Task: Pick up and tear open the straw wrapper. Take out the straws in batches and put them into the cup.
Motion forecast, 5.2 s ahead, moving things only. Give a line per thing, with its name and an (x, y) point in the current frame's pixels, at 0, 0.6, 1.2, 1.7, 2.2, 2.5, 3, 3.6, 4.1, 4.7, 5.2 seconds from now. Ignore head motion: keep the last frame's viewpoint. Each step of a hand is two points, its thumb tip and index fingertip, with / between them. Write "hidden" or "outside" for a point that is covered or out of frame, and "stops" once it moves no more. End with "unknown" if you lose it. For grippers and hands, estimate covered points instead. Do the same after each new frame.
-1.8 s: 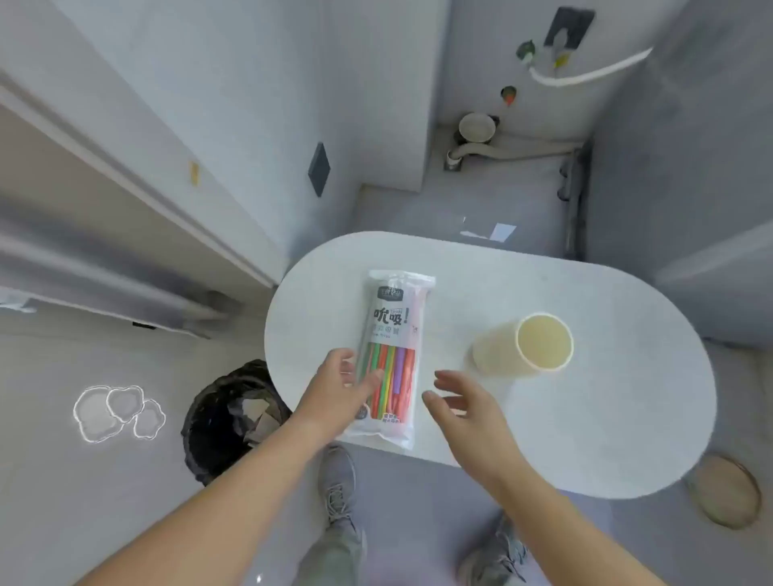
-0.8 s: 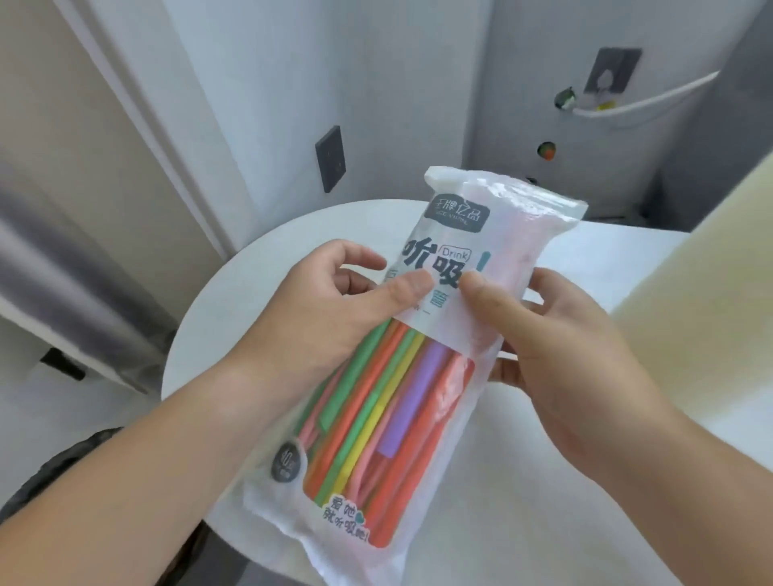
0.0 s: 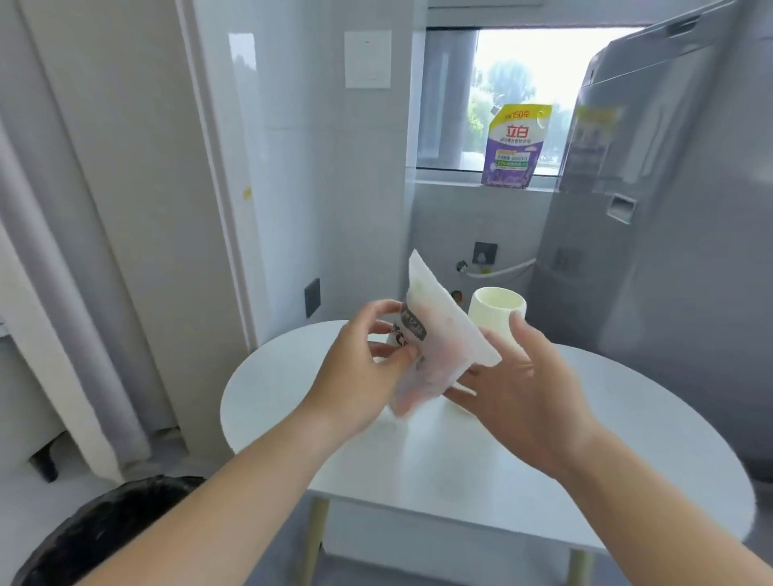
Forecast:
plastic packet of straws: (437, 338) (446, 345) (443, 366) (438, 371) (433, 376) (429, 362) (446, 373) (402, 355) (408, 275) (398, 320) (352, 326)
left hand: (417, 341)/(410, 306) (456, 366)/(439, 331) (448, 368)/(435, 365) (438, 366)/(441, 375) (425, 364)/(438, 376) (394, 344)/(404, 361) (421, 363)/(423, 373) (394, 319)/(436, 334) (480, 329)/(470, 299) (479, 353)/(472, 332) (427, 337)/(431, 328)
right hand: (492, 319)/(434, 336) (460, 357)/(463, 361) (456, 364)/(441, 379) (443, 375)/(439, 392) (431, 376)/(435, 391) (461, 361)/(467, 385) (474, 351)/(454, 331) (500, 363)/(476, 350) (520, 389)/(480, 373) (533, 371)/(509, 373) (514, 356)/(508, 354)

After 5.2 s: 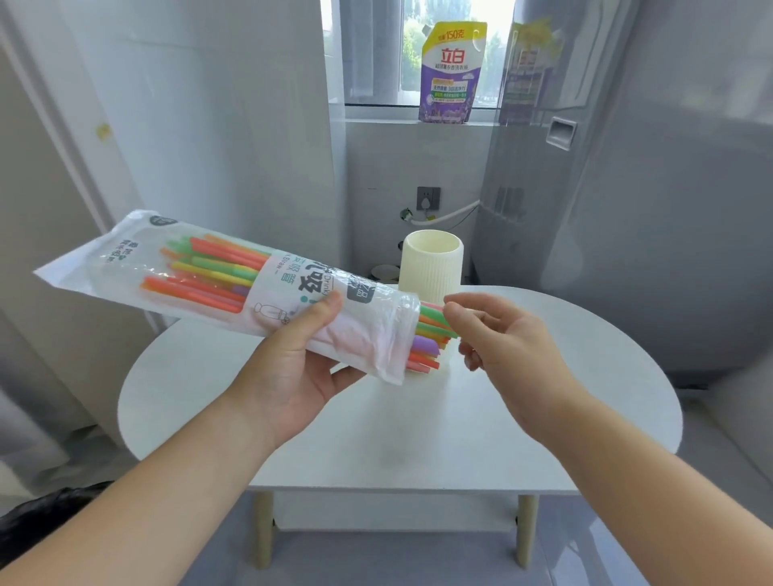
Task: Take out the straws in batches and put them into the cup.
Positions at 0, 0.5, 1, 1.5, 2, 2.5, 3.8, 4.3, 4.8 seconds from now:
plastic packet of straws: (248, 292) (246, 311) (243, 313) (226, 319) (220, 321) (234, 323) (211, 325) (232, 321) (229, 322)
bunch of green and orange straws: hidden (418, 312) (431, 311) (439, 292) (439, 285) (453, 285) (554, 210) (586, 185) (483, 190)
left hand: (344, 296)/(353, 285) (333, 298)/(342, 291) (329, 295)/(338, 292) (308, 289)/(325, 290) (304, 289)/(325, 289) (316, 292)/(336, 294) (282, 284)/(298, 285) (305, 287)/(320, 287) (309, 293)/(320, 288)
right hand: (448, 307)/(442, 306) (446, 305)/(444, 303) (462, 304)/(451, 304) (478, 282)/(473, 282) (478, 270)/(475, 264) (470, 260)/(460, 286) (630, 167)/(600, 186) (657, 132)/(636, 155) (498, 139)/(495, 166)

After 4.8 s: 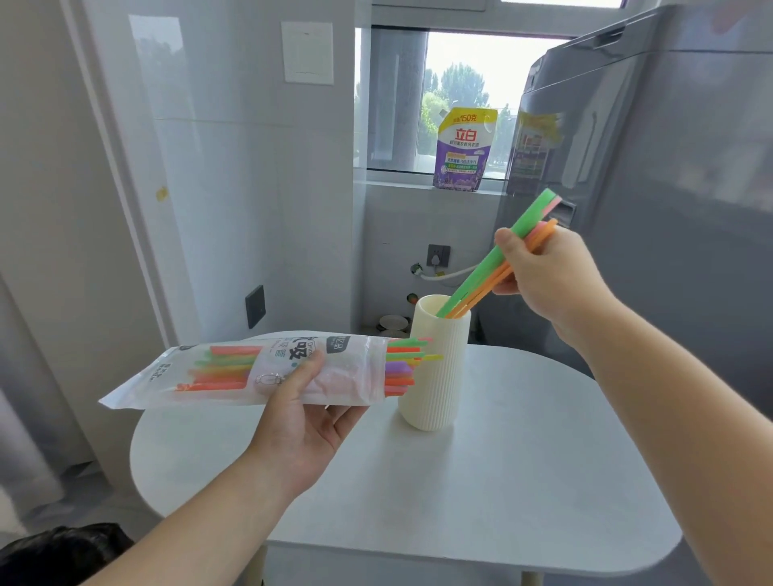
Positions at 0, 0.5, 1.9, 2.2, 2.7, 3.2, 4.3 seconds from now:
plastic packet of straws: (254, 371) (253, 371) (258, 370) (259, 370) (268, 372) (270, 373) (263, 372)
bunch of green and orange straws: (489, 268) (450, 303) (466, 299) stops
bunch of pink, red and green straws: hidden hidden (453, 361) (454, 361) (460, 361) (465, 356) (463, 330)
left hand: (329, 349)/(337, 343) (324, 348)/(337, 345) (336, 350)/(349, 346) (335, 352)/(345, 347) (345, 357)/(361, 353) (345, 355)/(359, 351) (326, 344)/(348, 343)
right hand: (503, 226)/(501, 248) (449, 273)/(460, 273) (478, 343)/(471, 356) (488, 331)/(482, 356) (454, 343)/(442, 370) (462, 330)/(459, 353) (482, 306)/(458, 308)

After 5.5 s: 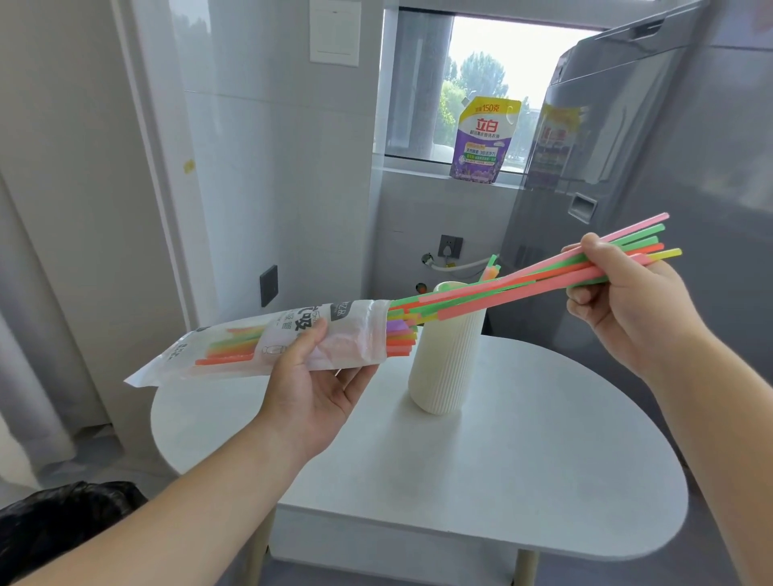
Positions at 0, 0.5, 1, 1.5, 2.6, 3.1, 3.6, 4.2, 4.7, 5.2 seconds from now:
plastic packet of straws: (268, 342) (266, 341) (261, 342) (261, 343) (258, 340) (251, 341) (247, 343) (251, 340) (255, 339) (260, 335)
bunch of pink, red and green straws: (537, 279) (549, 284) (568, 282) (596, 276) (600, 270) (620, 240) (535, 225) (479, 259) (466, 280) (466, 280)
left hand: (331, 317)/(345, 314) (331, 319)/(341, 314) (328, 319)/(336, 314) (330, 321)/(338, 315) (328, 321)/(330, 311) (323, 323)/(323, 313) (321, 326)/(325, 315) (323, 328)/(323, 315) (328, 328)/(330, 317) (334, 324)/(340, 313)
right hand: (583, 235)/(563, 253) (603, 246)/(598, 260) (625, 252)/(629, 264) (656, 245)/(658, 259) (661, 237)/(660, 251) (687, 186)/(664, 220) (563, 170)/(560, 199) (471, 224)/(489, 250) (470, 215)/(467, 207) (517, 280)/(506, 315)

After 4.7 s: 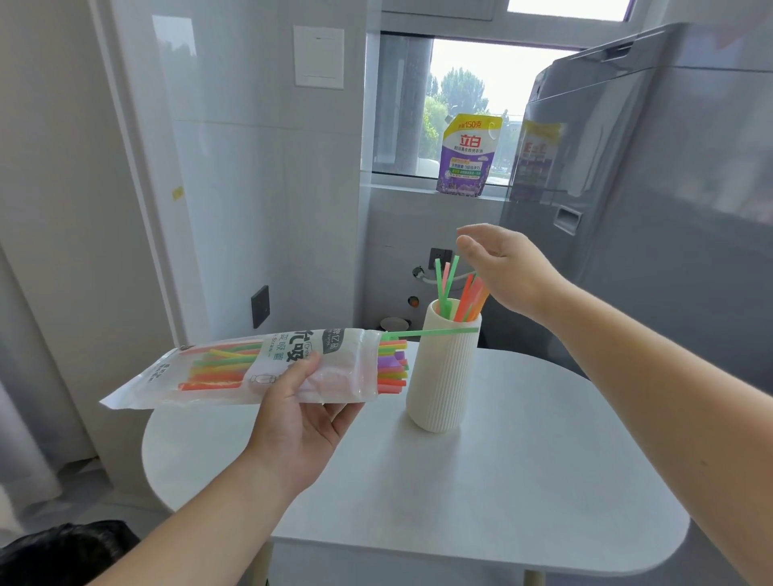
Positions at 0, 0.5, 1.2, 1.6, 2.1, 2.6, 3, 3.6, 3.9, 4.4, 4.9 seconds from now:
plastic packet of straws: (250, 367) (255, 363) (310, 361) (300, 363) (299, 363) (293, 364) (271, 365) (281, 372) (257, 373) (256, 372) (264, 369)
bunch of green, yellow and orange straws: hidden hidden hidden (464, 389) (463, 385) (459, 385) (465, 362) (486, 351) (526, 310) (586, 251) (498, 261)
left hand: (324, 352)/(325, 340) (330, 349)/(335, 335) (388, 374)/(398, 356) (380, 373)/(379, 352) (377, 372)/(382, 356) (372, 370)/(372, 353) (351, 356)/(353, 341) (355, 360)/(361, 349) (331, 352)/(335, 340) (331, 352)/(336, 343) (337, 357)/(343, 348)
right hand: (460, 234)/(456, 225) (510, 298)/(500, 333) (460, 381)/(450, 393) (478, 380)/(469, 381) (464, 382)/(462, 378) (474, 381)/(476, 389) (492, 363)/(477, 372) (498, 331)/(481, 336) (560, 280)/(544, 289) (609, 220)/(590, 233) (500, 226)/(502, 244)

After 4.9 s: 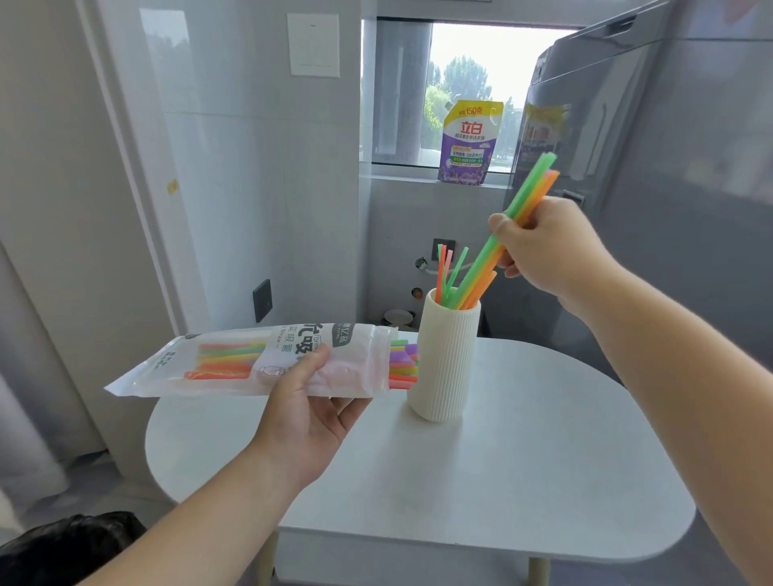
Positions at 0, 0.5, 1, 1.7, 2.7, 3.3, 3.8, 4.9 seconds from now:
plastic packet of straws: (260, 360) (264, 360) (269, 359) (276, 358) (291, 354) (285, 354) (275, 356) (260, 360)
bunch of green, yellow and orange straws: (495, 245) (456, 283) stops
bunch of purple, yellow and green straws: hidden hidden hidden hidden hidden (443, 374) (462, 354) (570, 258)
left hand: (334, 346)/(339, 338) (336, 346)/(343, 336) (341, 348)/(345, 338) (348, 351)/(350, 334) (368, 356)/(377, 349) (363, 357)/(366, 338) (355, 352)/(360, 338) (335, 345)/(339, 335)
right hand: (497, 209)/(499, 228) (444, 255)/(478, 211) (480, 296)/(471, 283) (469, 211)/(457, 220) (440, 373)/(434, 381) (455, 370)/(442, 375) (487, 344)/(481, 350) (604, 210)/(594, 237)

